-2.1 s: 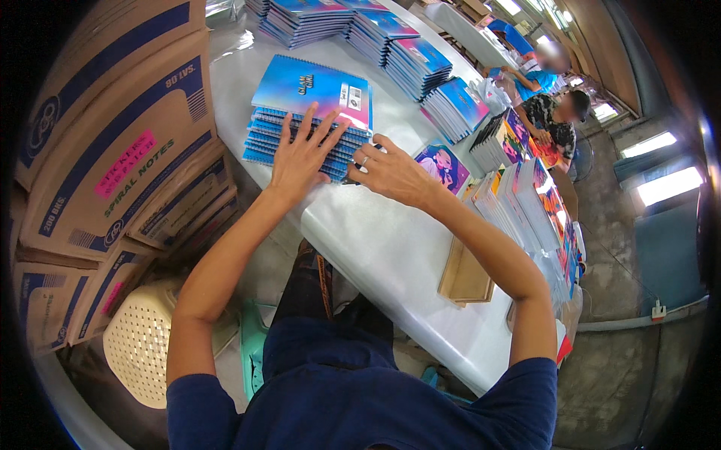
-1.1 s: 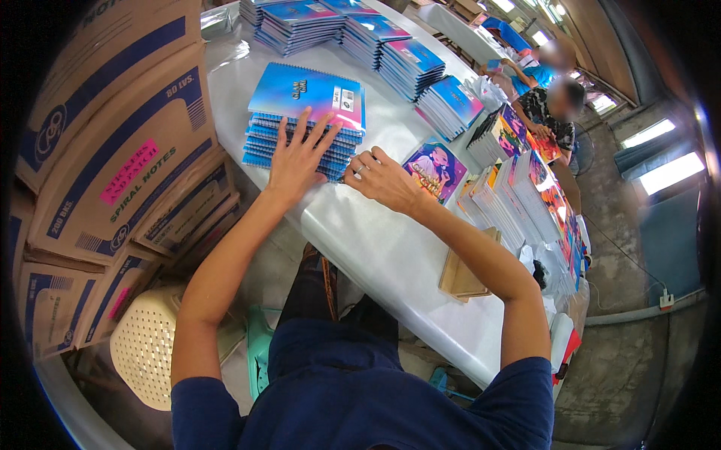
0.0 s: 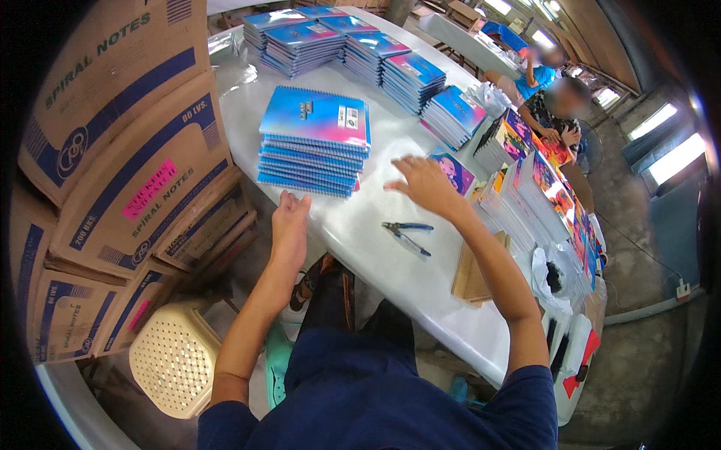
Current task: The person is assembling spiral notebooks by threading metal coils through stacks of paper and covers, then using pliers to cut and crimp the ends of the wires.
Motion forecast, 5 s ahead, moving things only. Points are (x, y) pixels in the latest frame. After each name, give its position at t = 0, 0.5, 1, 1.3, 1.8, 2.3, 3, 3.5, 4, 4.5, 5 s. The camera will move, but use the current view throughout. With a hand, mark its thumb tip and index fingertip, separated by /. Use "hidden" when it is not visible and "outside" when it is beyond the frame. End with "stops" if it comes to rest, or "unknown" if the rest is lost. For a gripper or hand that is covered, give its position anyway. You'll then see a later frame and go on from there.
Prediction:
stack of blue spiral notebooks: (314, 137) (321, 128) (349, 109) (348, 102) (342, 82) (340, 70) stops
blue-handled pliers: (407, 234) (407, 234) (407, 234) (407, 234) (407, 234) (407, 234) (407, 234) (405, 246) (538, 275) (515, 314) (515, 314)
tan slotted notebook stand: (475, 273) (475, 273) (475, 273) (475, 273) (475, 273) (475, 273) (475, 273) (475, 273) (475, 273) (484, 284) (470, 289)
left hand: (306, 196)/(294, 190) (272, 157)/(289, 166) (320, 85)/(331, 104) (333, 75)/(340, 97) (279, 81)/(279, 92) (294, 75)/(303, 89) (291, 83)/(284, 91) (410, 188)/(410, 162) (424, 195)/(424, 168) (495, 278)/(504, 279) (478, 281)/(473, 263)
right hand: (387, 191)/(398, 166) (330, 75)/(337, 92) (394, 100)/(382, 122) (398, 107)/(379, 124) (378, 97)/(365, 110) (374, 79)/(361, 97) (346, 142)/(361, 131) (388, 264)/(406, 242) (517, 281)/(536, 277) (560, 258)/(561, 262) (562, 224)/(569, 233)

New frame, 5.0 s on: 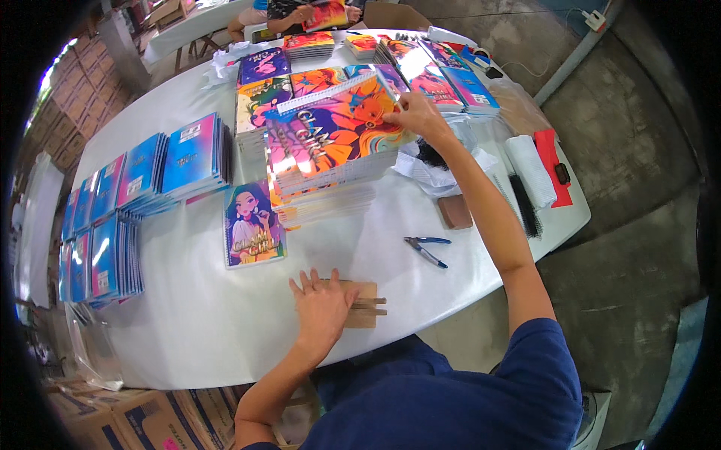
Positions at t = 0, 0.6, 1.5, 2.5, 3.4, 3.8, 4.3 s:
tan slotted notebook stand: (353, 305) (347, 330) (354, 329) (351, 348) stops
orange and blue Glam Girl notebook: (336, 127) (381, 306) (348, 297) (345, 307) (333, 303) stops
black spiral coil: hidden hidden hidden (495, 177) (425, 283) (448, 292) (433, 295)
left hand: (353, 289)/(335, 272) (308, 286)/(307, 272) (317, 299)/(293, 271) (273, 329)/(230, 315) (388, 297)/(388, 265) (401, 308)/(403, 277) (398, 309)/(403, 267)
right hand: (383, 118)/(401, 114) (418, 285)/(431, 273) (362, 302)/(377, 269) (500, 185)/(498, 179) (418, 294)/(413, 286) (410, 306)/(413, 297) (455, 222)/(450, 206)

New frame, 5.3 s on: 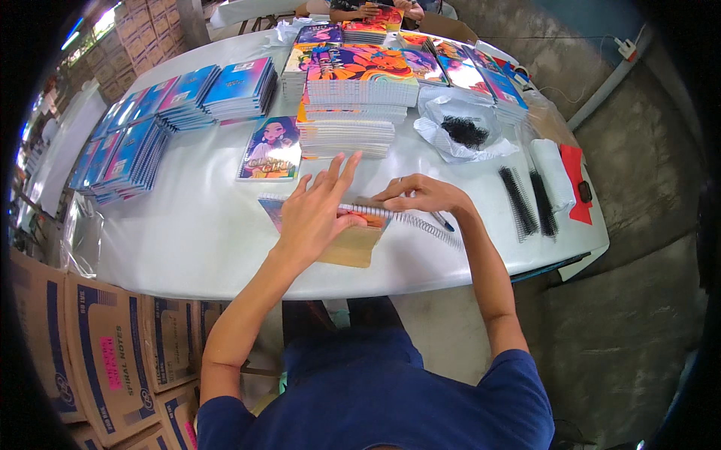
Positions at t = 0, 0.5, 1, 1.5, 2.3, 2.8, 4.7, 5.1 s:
blue-handled pliers: (440, 219) (440, 219) (440, 219) (440, 219) (440, 219) (424, 201) (440, 208) (440, 208)
orange and blue Glam Girl notebook: (327, 214) (329, 214) (331, 213) (331, 214) (345, 212) (299, 183) (201, 230) (203, 231)
orange and blue Glam Girl notebook: (360, 64) (360, 64) (360, 64) (360, 64) (360, 64) (360, 64) (374, 66) (369, 178)
black spiral coil: (397, 217) (397, 211) (375, 207) (349, 205) (345, 200) (302, 153) (226, 225) (228, 225)
brown rubber pad: (371, 204) (354, 198) (341, 190) (333, 182) (313, 190) (374, 191) stops
left hand: (360, 226)/(358, 153) (343, 223)/(333, 147) (318, 218)/(294, 145) (307, 207)/(249, 163) (294, 205)/(254, 167) (241, 152)/(259, 135) (231, 227)/(212, 187) (296, 172)/(281, 179)
right hand: (399, 203)/(382, 197) (375, 191)/(367, 193) (370, 170)/(355, 186) (350, 175)/(341, 186) (326, 188)/(334, 192) (412, 216)/(418, 186) (417, 70)/(430, 73) (415, 200)/(425, 190)

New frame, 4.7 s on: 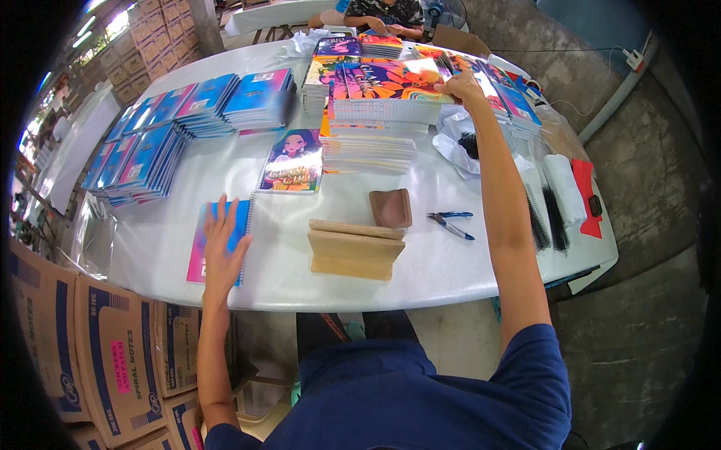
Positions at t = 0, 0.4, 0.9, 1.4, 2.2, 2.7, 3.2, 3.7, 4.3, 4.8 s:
orange and blue Glam Girl notebook: (391, 81) (391, 195) (360, 232) (349, 232) (348, 232) (348, 233) (351, 231) (345, 232) (353, 232) (353, 230)
black spiral coil: hidden hidden hidden (525, 213) (462, 237) (447, 240) (441, 240) (421, 233) (426, 232) (418, 226)
brown rubber pad: (391, 208) (391, 208) (391, 208) (391, 208) (391, 208) (391, 208) (393, 203) (414, 222) (412, 213) (404, 204)
left hand: (250, 240)/(233, 200) (320, 188)/(304, 194) (327, 244)/(305, 207) (250, 236)/(219, 211) (409, 237)/(417, 198) (410, 240)/(418, 206) (428, 252)/(427, 213) (410, 241)/(409, 176) (394, 244)/(392, 174) (377, 239)/(370, 168)
right hand: (432, 85)/(445, 89) (435, 216)/(444, 206) (388, 270)/(399, 235) (512, 200)/(517, 197) (436, 231)/(431, 223) (429, 243)/(431, 235) (416, 223)/(409, 215) (442, 219)/(420, 215) (441, 207)/(419, 210) (426, 199)/(404, 203)

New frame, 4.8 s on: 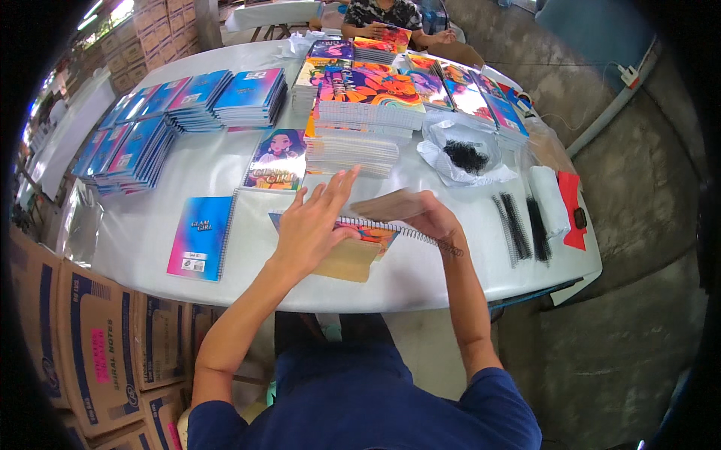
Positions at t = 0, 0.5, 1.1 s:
black spiral coil: (400, 229) (383, 226) (354, 220)
brown rubber pad: (386, 206) (359, 203) (330, 203)
left hand: (358, 239)/(355, 168) (334, 232)/(326, 164) (299, 222)/(258, 175)
right hand: (410, 203)/(387, 206) (372, 204)/(356, 209) (347, 204)/(339, 208)

